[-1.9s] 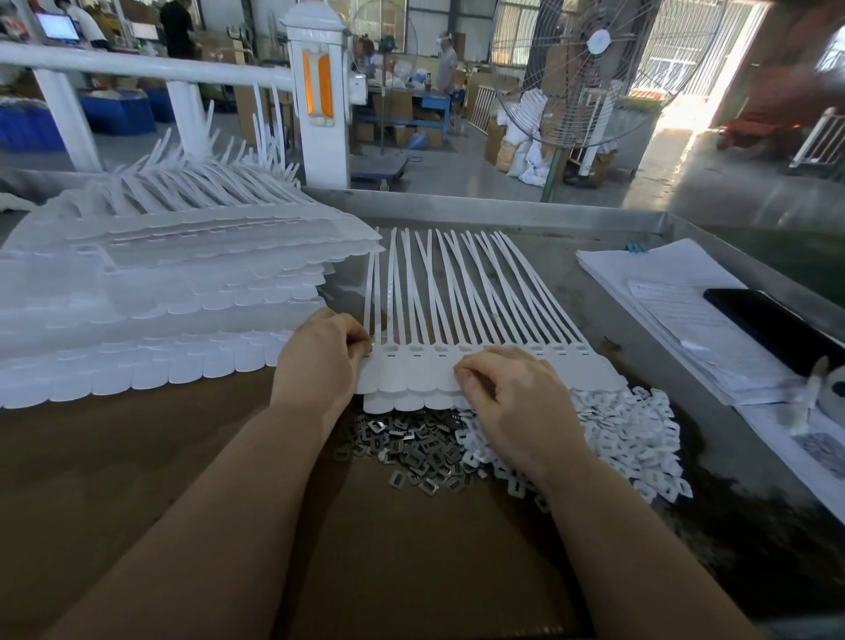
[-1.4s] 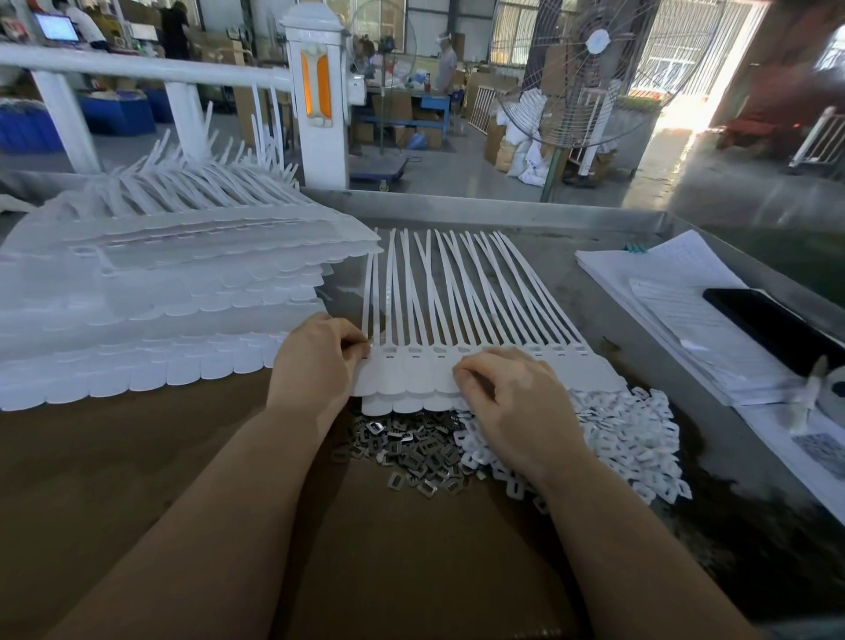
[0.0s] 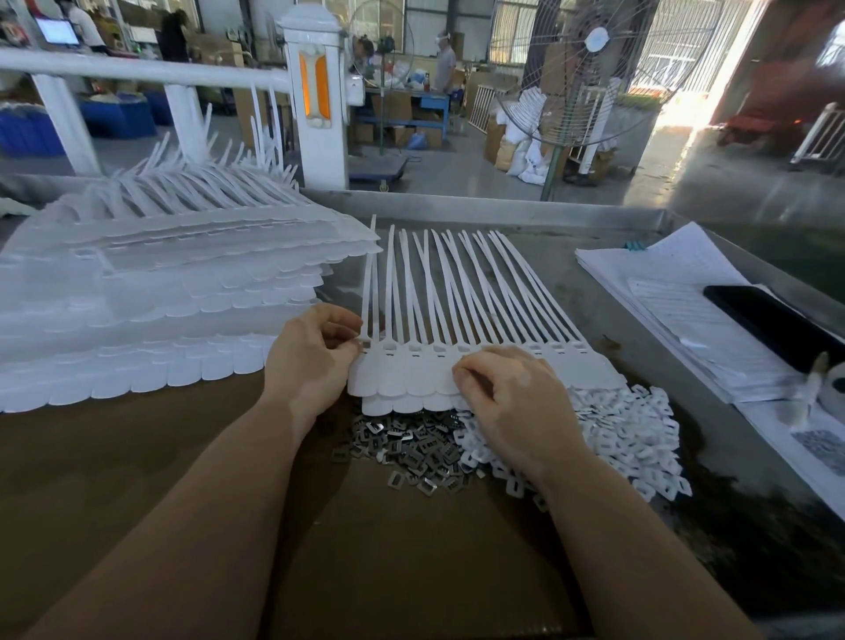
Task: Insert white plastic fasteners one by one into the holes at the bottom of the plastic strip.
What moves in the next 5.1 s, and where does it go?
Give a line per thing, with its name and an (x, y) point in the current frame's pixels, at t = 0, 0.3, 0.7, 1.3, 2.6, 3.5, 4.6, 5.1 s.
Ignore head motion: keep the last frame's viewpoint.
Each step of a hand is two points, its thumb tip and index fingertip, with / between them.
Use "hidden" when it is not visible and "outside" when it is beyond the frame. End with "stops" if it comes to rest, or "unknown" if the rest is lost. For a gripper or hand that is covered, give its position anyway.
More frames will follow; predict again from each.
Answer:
left hand: (357, 337)/(362, 323) (345, 329)/(361, 324) (339, 314)/(362, 312) (450, 433)/(465, 418) (414, 376)/(420, 374) (415, 377)/(420, 375) (419, 369)/(418, 367) (436, 394)/(434, 389)

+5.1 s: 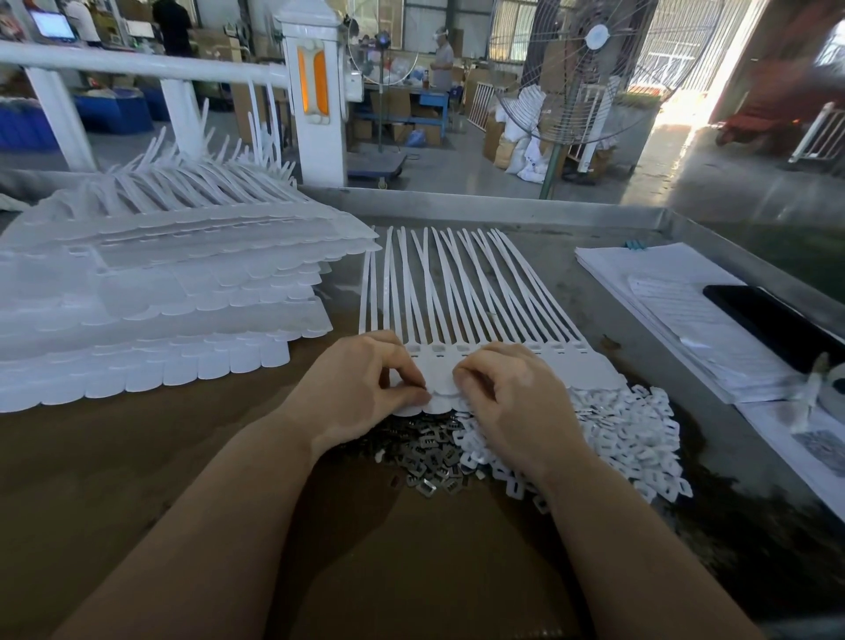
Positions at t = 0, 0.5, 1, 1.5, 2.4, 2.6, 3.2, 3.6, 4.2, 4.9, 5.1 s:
small metal clip: hidden (404, 343) (390, 345) (389, 343) (386, 340) (388, 347) stops
left hand: (435, 393)/(433, 389) (407, 339)/(412, 348) (387, 331)/(392, 337) (391, 340)/(395, 331) (386, 334)/(390, 322) (390, 340)/(388, 325) (369, 333)/(389, 332) (356, 337)/(392, 342) (440, 422)/(454, 420) (459, 427)/(467, 420) (459, 424)/(469, 419)

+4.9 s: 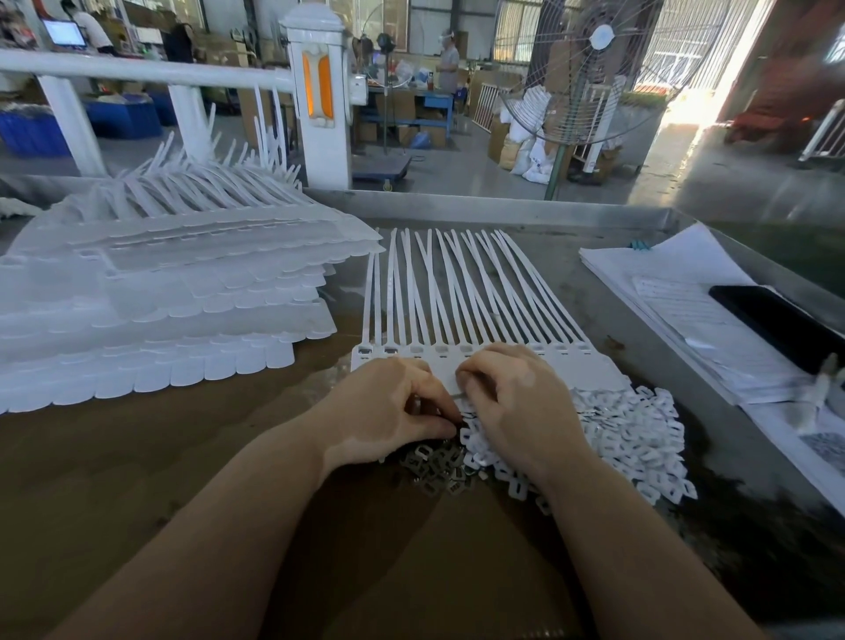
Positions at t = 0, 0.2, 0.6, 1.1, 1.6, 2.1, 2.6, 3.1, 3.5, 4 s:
small metal clip: hidden hidden hidden hidden hidden hidden (423, 345) (399, 335) (413, 345) (414, 347)
left hand: (462, 429)/(470, 422) (462, 426)/(472, 421) (461, 429)/(467, 426) (464, 434)/(470, 428) (460, 421)/(460, 422) (463, 432)/(467, 427) (424, 355)/(424, 349) (396, 321)/(402, 326) (411, 332)/(411, 336) (413, 331)/(413, 336)

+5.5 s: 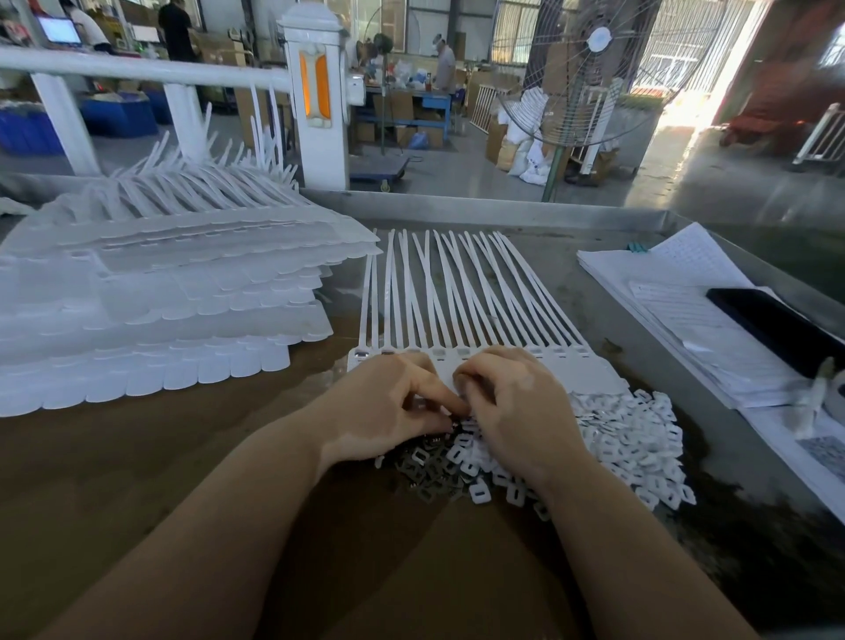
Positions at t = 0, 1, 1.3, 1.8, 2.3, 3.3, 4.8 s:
small metal clip: hidden hidden hidden hidden (443, 383) (434, 351) hidden
left hand: (457, 422)/(479, 414) (458, 432)/(468, 432) (460, 426)/(476, 422) (459, 446)/(463, 437) (442, 375)/(450, 378) (441, 342)/(443, 343) (447, 409)/(462, 404)
right hand: (461, 372)/(454, 380) (483, 350)/(476, 354) (495, 352)/(484, 360) (491, 358)/(484, 368) (489, 360)/(482, 368) (481, 360)/(477, 368) (482, 363)/(478, 373)

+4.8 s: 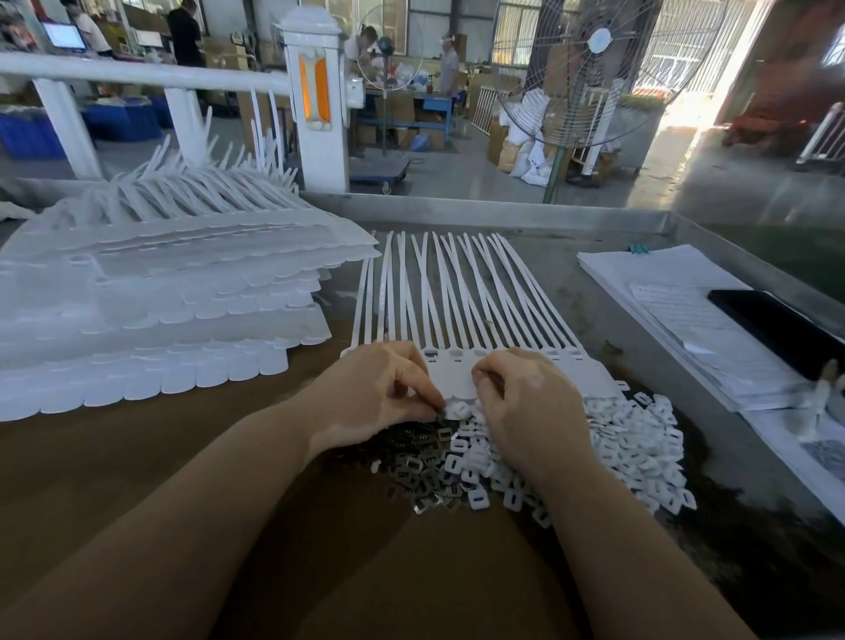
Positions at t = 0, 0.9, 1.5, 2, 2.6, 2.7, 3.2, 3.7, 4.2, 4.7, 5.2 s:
small metal clip: hidden (433, 361) (451, 345) hidden hidden hidden (453, 353) stops
left hand: (444, 414)/(459, 409) (437, 357)/(439, 362) (447, 331)/(452, 336) (466, 335)/(467, 336) (465, 346)/(468, 347) (464, 348)/(466, 348) (441, 344)/(458, 340) (451, 345)/(461, 346) (449, 343)/(468, 343) (440, 344)/(458, 344) (442, 340)/(459, 341)

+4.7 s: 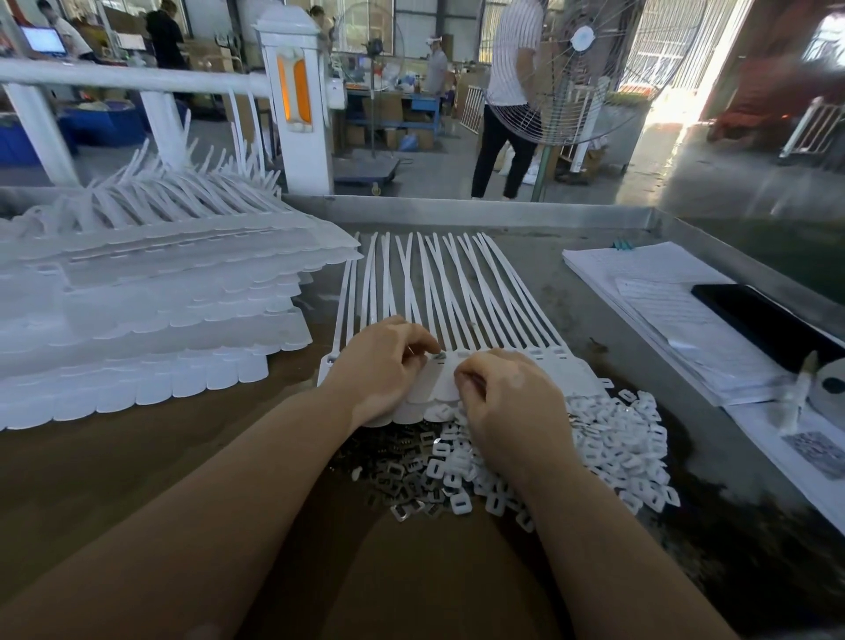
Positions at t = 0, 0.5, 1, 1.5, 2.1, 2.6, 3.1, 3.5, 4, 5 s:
small metal clip: hidden hidden hidden hidden hidden hidden (418, 379) (417, 358) (437, 347) (407, 344)
left hand: (422, 346)/(441, 345) (424, 342)/(441, 343) (432, 347)/(449, 347) (426, 346)/(439, 344) (430, 381)/(442, 385) (441, 439)/(451, 431) (416, 371)/(425, 376) (417, 344)/(423, 349) (441, 334)/(443, 339) (412, 334)/(415, 330)
right hand: (462, 364)/(458, 372) (461, 364)/(457, 376) (460, 367)/(457, 378) (460, 364)/(456, 374) (459, 365)/(456, 375) (461, 363)/(455, 370) (480, 357)/(472, 364) (471, 359)/(464, 369) stops

